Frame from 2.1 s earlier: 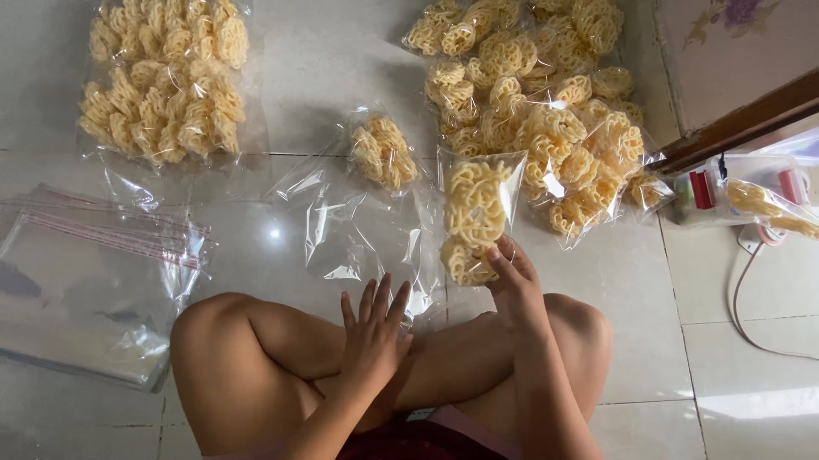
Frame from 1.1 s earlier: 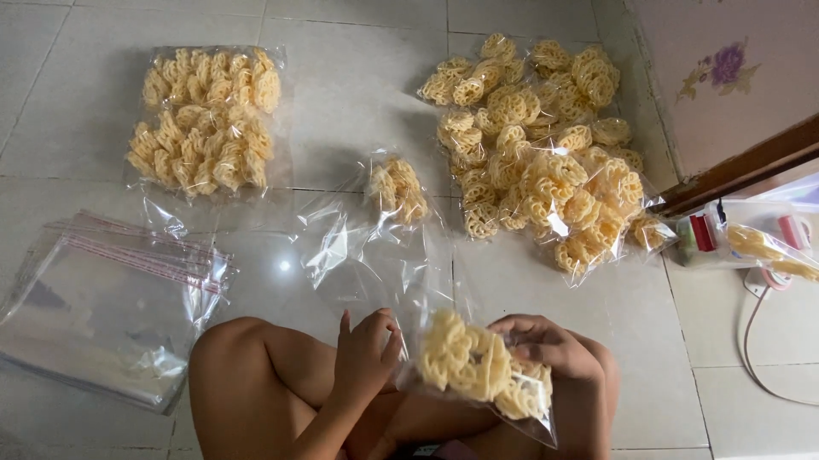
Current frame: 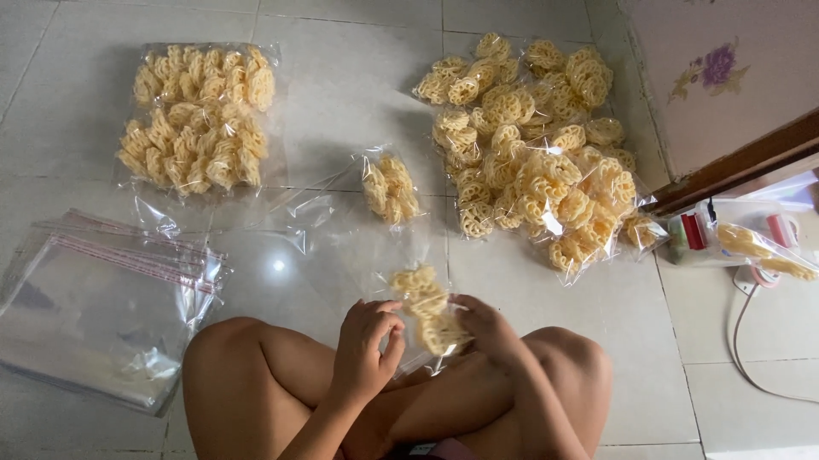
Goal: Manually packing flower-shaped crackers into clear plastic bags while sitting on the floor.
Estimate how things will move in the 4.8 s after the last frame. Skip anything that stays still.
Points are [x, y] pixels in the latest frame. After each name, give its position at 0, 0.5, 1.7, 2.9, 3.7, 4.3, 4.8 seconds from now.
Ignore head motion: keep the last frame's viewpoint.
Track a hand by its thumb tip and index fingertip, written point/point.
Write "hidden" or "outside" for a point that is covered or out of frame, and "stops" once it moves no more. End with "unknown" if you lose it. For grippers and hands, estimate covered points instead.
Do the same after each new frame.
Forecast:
small clear packet of flower crackers: [429, 310] [399, 304] [333, 222] [371, 212] stops
large clear plastic bag: [369, 253] [368, 256] [360, 273] [389, 268] [387, 284] [386, 286] [401, 269]
left hand: [393, 329]/[396, 331] [392, 333]/[397, 331] [375, 333]/[356, 287] [323, 268]/[333, 267] [326, 273]/[331, 268] stops
right hand: [461, 310]/[451, 297] [433, 314]/[420, 288] [346, 256]/[338, 246] [383, 265]/[376, 255] [411, 268]/[406, 261] [407, 273]/[403, 266] [410, 341]/[407, 325]

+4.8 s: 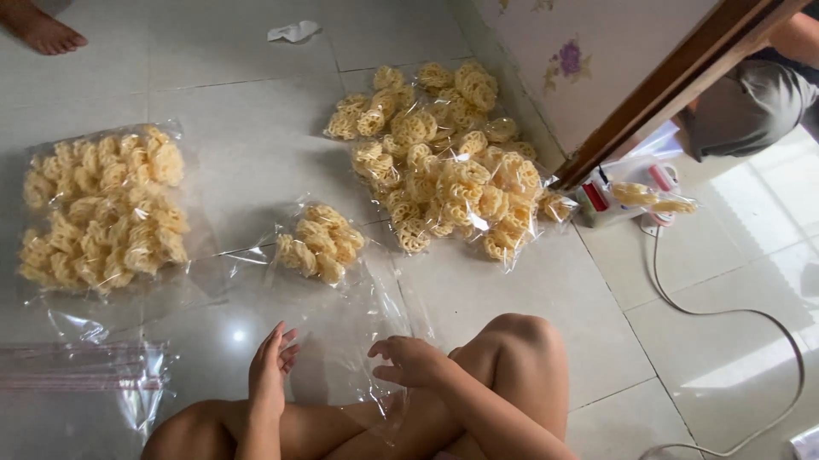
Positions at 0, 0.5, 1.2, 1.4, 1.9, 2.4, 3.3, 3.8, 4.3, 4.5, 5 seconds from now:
small clear packet of flower crackers: [459, 192] [459, 192] [459, 192] [459, 192] [459, 192] [454, 198] [328, 341] [353, 335] [354, 341] stops
left hand: [277, 332]/[283, 323] [276, 333]/[284, 324] [266, 336]/[277, 327] [267, 335]/[277, 326] [265, 337]/[275, 327] [255, 346]/[252, 337] [324, 351]/[325, 340] [363, 368]/[354, 349] [355, 365]/[337, 336] [362, 370]/[340, 338] [362, 365]/[334, 334]
right hand: [377, 371]/[371, 356] [428, 363]/[412, 369] [502, 211]/[495, 212] [506, 215]/[501, 214] [475, 220]/[473, 225] [471, 221]/[468, 223] [356, 357]/[342, 322] [359, 333]/[351, 311] [365, 332]/[353, 300] [367, 328]/[355, 300] [371, 320]/[354, 300]

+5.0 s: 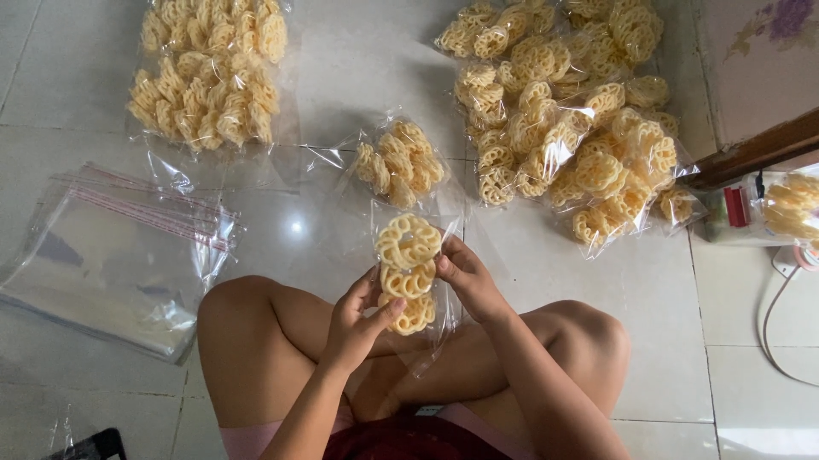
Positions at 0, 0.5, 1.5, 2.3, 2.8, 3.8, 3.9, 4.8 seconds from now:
small clear packet of flower crackers: [408, 273] [401, 265] [400, 260] [420, 268] [431, 279] [426, 269] [401, 252] [414, 235]
left hand: [410, 300]/[390, 259] [408, 298]/[385, 256] [402, 296]/[373, 260] [408, 300]/[408, 270] [415, 309]/[421, 287] [406, 299]/[400, 276] [394, 287]/[379, 266] [397, 291]/[387, 263]
right hand: [433, 258]/[419, 232] [415, 273]/[408, 260] [454, 237]/[454, 242] [450, 243]/[440, 256] [462, 244]/[441, 220] [459, 235]/[447, 222] [451, 238]/[438, 225] [446, 242]/[437, 240]

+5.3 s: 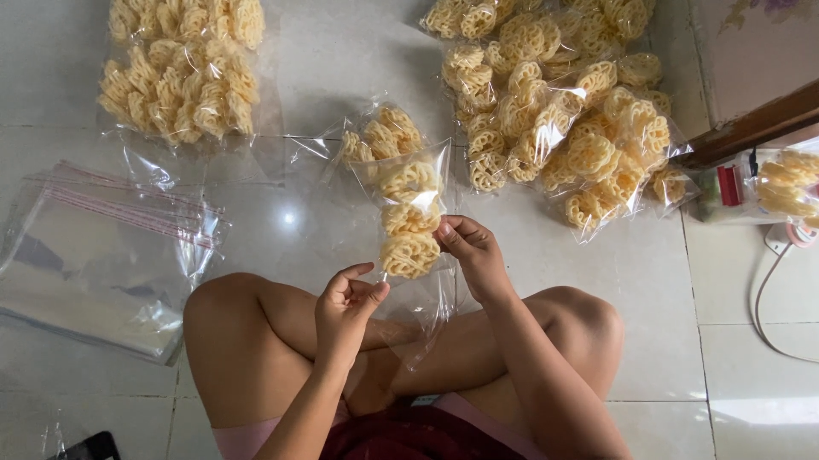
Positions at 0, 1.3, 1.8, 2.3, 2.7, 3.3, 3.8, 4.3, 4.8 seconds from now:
small clear packet of flower crackers: [412, 220] [388, 251] [399, 261] stops
left hand: [387, 284]/[371, 265] [376, 277]/[371, 260] [379, 281]/[378, 271] [384, 281]/[379, 270] [384, 280]/[379, 271] [376, 276]/[377, 271] stops
right hand: [445, 225]/[436, 225] [425, 237]/[414, 228] [428, 240]/[425, 234] [430, 238]/[427, 229] stops

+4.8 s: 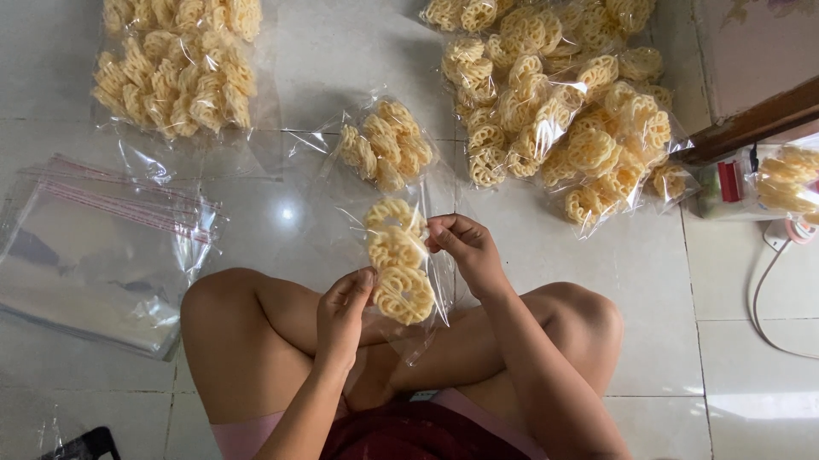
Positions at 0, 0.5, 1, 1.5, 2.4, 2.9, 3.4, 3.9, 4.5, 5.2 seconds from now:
small clear packet of flower crackers: [398, 259] [403, 290] [384, 252] [463, 191] [499, 305] [434, 272] [355, 177] [348, 167] [346, 142] [349, 140]
large clear plastic bag: [384, 204] [384, 204] [384, 204] [384, 204] [389, 226] [369, 235] [358, 221] [369, 212] [383, 196] [384, 197]
left hand: [370, 273]/[377, 273] [389, 318]/[394, 325] [348, 266]/[363, 256] [420, 299]/[395, 258] [419, 290]/[408, 294] [422, 294]/[411, 296] [418, 309]/[404, 318] [317, 176]/[301, 190] [317, 198]/[331, 191] [302, 198]/[323, 193]
right hand: [431, 229]/[427, 224] [443, 256]/[421, 218] [434, 229]/[428, 228] [505, 195]/[494, 193] [542, 279]/[541, 278] [458, 285]/[468, 267] [368, 222]/[375, 220] [352, 203]/[369, 170] [355, 174]/[354, 136] [346, 181]/[330, 158]

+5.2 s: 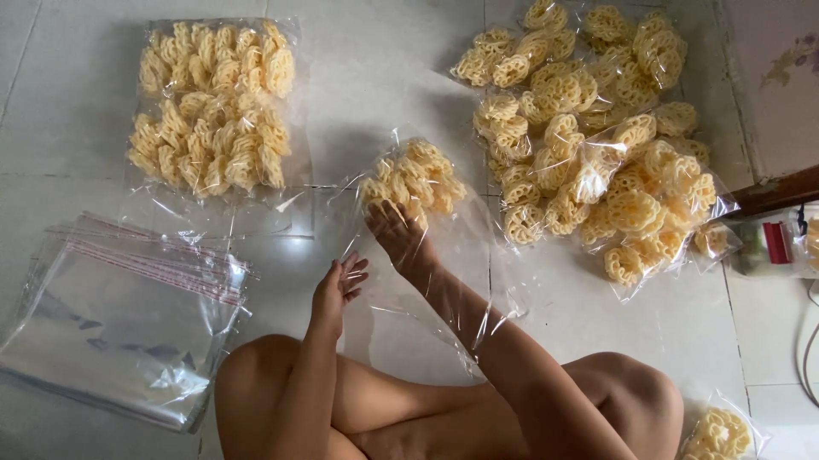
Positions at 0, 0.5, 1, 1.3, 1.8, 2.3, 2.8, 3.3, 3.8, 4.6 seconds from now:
small clear packet of flower crackers: [718, 437] [718, 437] [718, 437] [718, 437] [718, 437] [718, 437] [706, 441] [562, 300] [462, 358] [446, 356]
large clear plastic bag: [425, 264] [423, 266] [426, 274] [419, 281] [424, 292] [436, 294] stops
left hand: [335, 259]/[355, 251] [332, 252]/[358, 249] [364, 271]/[369, 268] [361, 283]/[368, 281] [361, 286]/[369, 281] [346, 285]/[346, 281] [354, 289]/[352, 286] [381, 349]/[366, 323] [464, 385]/[466, 367] [448, 390]/[454, 371]
right hand: [381, 241]/[365, 219] [395, 272]/[370, 256] [433, 406]/[414, 359] [419, 385]/[404, 375] [408, 408]/[397, 391] [682, 376]/[688, 370] [713, 429]/[744, 451] [603, 322]/[596, 301] [497, 379]/[476, 338] [478, 400]/[459, 371]

